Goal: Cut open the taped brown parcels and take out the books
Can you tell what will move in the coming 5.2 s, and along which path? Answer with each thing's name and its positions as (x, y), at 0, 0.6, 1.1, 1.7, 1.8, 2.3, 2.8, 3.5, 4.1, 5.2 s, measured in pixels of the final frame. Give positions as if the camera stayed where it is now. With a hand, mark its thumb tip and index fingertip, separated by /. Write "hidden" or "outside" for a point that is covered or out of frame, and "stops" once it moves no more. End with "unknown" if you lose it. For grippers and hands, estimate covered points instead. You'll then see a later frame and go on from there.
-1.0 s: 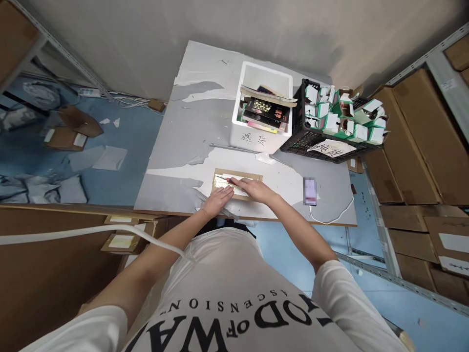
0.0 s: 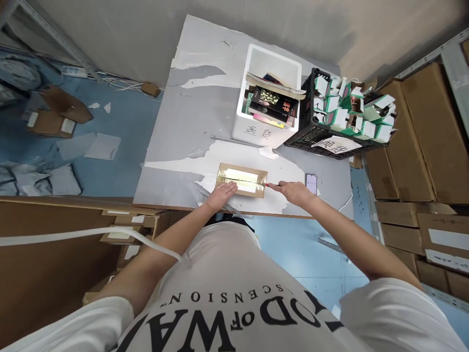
red and black utility knife: (273, 186) (285, 193) (285, 200) (288, 196) (286, 199) (286, 208) (295, 200) (286, 196) hidden (290, 204)
left hand: (229, 193)/(239, 189) (229, 193)/(239, 189) (242, 198)/(244, 171) (242, 195)/(243, 169) (242, 195)/(243, 169) (242, 196)/(243, 169) (242, 198)/(243, 168) (238, 178)/(242, 169) (226, 174)/(225, 172) (235, 168)/(230, 159)
right hand: (290, 191)/(268, 184) (300, 203)/(279, 190) (276, 203)/(278, 192) (279, 204)/(276, 191) (279, 207)/(276, 193) (276, 214)/(274, 200) (288, 206)/(292, 197) (275, 203)/(281, 195) (269, 177)/(268, 174) (262, 196)/(263, 190)

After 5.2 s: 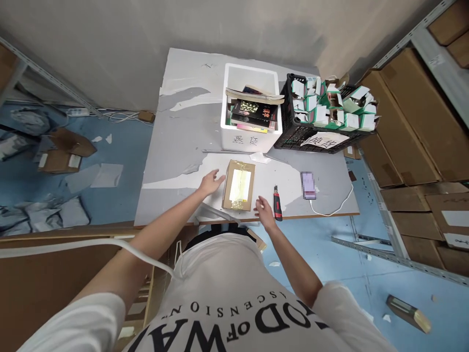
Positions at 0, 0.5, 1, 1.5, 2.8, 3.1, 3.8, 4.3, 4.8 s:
red and black utility knife: (277, 203) (277, 203) (277, 203) (276, 195) (267, 197) (268, 196) (272, 206) (275, 196) (272, 199)
left hand: (226, 177)/(221, 170) (233, 165)/(231, 162) (215, 193)/(211, 189) (217, 196)/(211, 179) (235, 203)/(236, 176) (235, 203)/(236, 176) (236, 203)/(236, 175) (234, 198)/(236, 191) (230, 203)/(235, 197)
right hand: (256, 201)/(258, 195) (249, 209)/(247, 204) (259, 182)/(257, 180) (269, 196)/(277, 188) (270, 206)/(271, 195) (270, 207)/(271, 194) (279, 218)/(275, 205) (274, 205)/(279, 196) (257, 188)/(259, 175)

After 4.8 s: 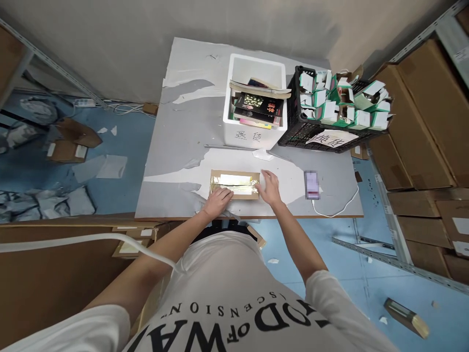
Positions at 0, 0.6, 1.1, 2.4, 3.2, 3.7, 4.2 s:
left hand: (230, 200)/(236, 195) (230, 200)/(235, 196) (227, 203)/(230, 185) (231, 197)/(228, 199) (226, 208)/(213, 176) stops
right hand: (258, 186)/(261, 173) (247, 163)/(248, 167) (244, 182)/(237, 175) unknown

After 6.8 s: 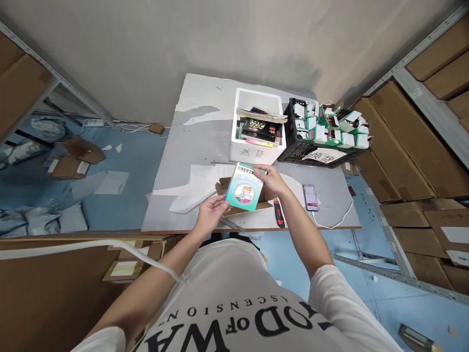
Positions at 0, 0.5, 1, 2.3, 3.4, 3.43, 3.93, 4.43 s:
small taped brown cardboard parcel: (242, 206) (242, 206) (242, 206) (242, 206) (242, 206) (242, 206) (242, 206) (247, 189)
small teal and white book: (245, 187) (255, 190) (251, 188) (244, 194) (247, 165) (248, 158) (257, 110) (257, 110)
left hand: (230, 203)/(229, 196) (235, 205)/(238, 203) (240, 211)/(241, 200) (241, 209)/(245, 207) (230, 191)/(235, 189) (229, 190)/(235, 188) (208, 198)/(206, 198) (225, 212)/(224, 209)
right hand: (254, 170)/(248, 169) (262, 176)/(255, 159) (257, 173)/(250, 171) (260, 179)/(253, 173) (262, 149)/(260, 147) (263, 144)/(261, 143) (282, 121)/(284, 120) (262, 210)/(260, 206)

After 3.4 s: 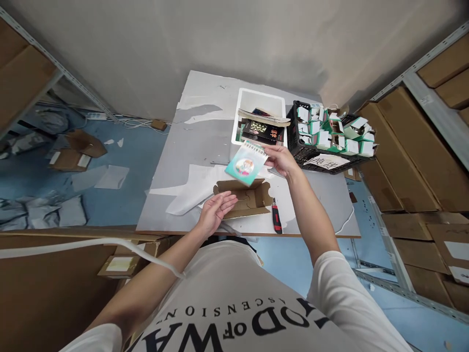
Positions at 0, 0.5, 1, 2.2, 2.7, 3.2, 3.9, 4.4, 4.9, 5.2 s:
small taped brown cardboard parcel: (245, 198) (245, 198) (242, 198) (241, 201) (239, 207) (240, 207) (237, 208) (241, 208) stops
red and black utility knife: (276, 217) (276, 217) (276, 217) (276, 217) (276, 217) (269, 196) (258, 214) (292, 210) (275, 208) (276, 212)
small teal and white book: (247, 162) (259, 112) stops
left hand: (224, 197)/(230, 194) (203, 202)/(202, 201) (221, 216)/(220, 213) (217, 211)/(216, 211) (227, 214)/(216, 206) (229, 222)/(232, 217) (229, 222)/(232, 217) (230, 222)/(232, 217) (225, 220)/(227, 214) (224, 220)/(223, 208)
right hand: (262, 150)/(260, 148) (283, 126)/(286, 124) (259, 216)/(257, 211) (260, 216)/(261, 216) (265, 212)/(264, 216) (270, 211)/(270, 197) (272, 221)/(256, 212) (299, 221)/(291, 207) (275, 220)/(280, 213) (272, 216)/(272, 208)

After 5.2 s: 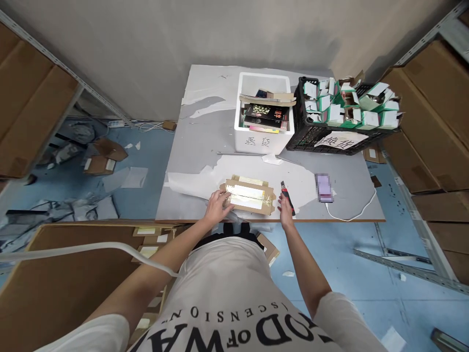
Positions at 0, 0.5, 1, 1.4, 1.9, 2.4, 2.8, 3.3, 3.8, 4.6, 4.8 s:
small taped brown cardboard parcel: (248, 197) (251, 198) (254, 200) (307, 265) (292, 280) (298, 259) (298, 259) (298, 259) (298, 259) hidden hidden
white foam wrapping sheet: (194, 185) (201, 186) (217, 187) (257, 229) (285, 236) (308, 241) (308, 241) (308, 241) hidden hidden hidden
left hand: (233, 205)/(231, 194) (207, 194)/(200, 191) (227, 195)/(234, 197) (277, 230)/(280, 241) unknown

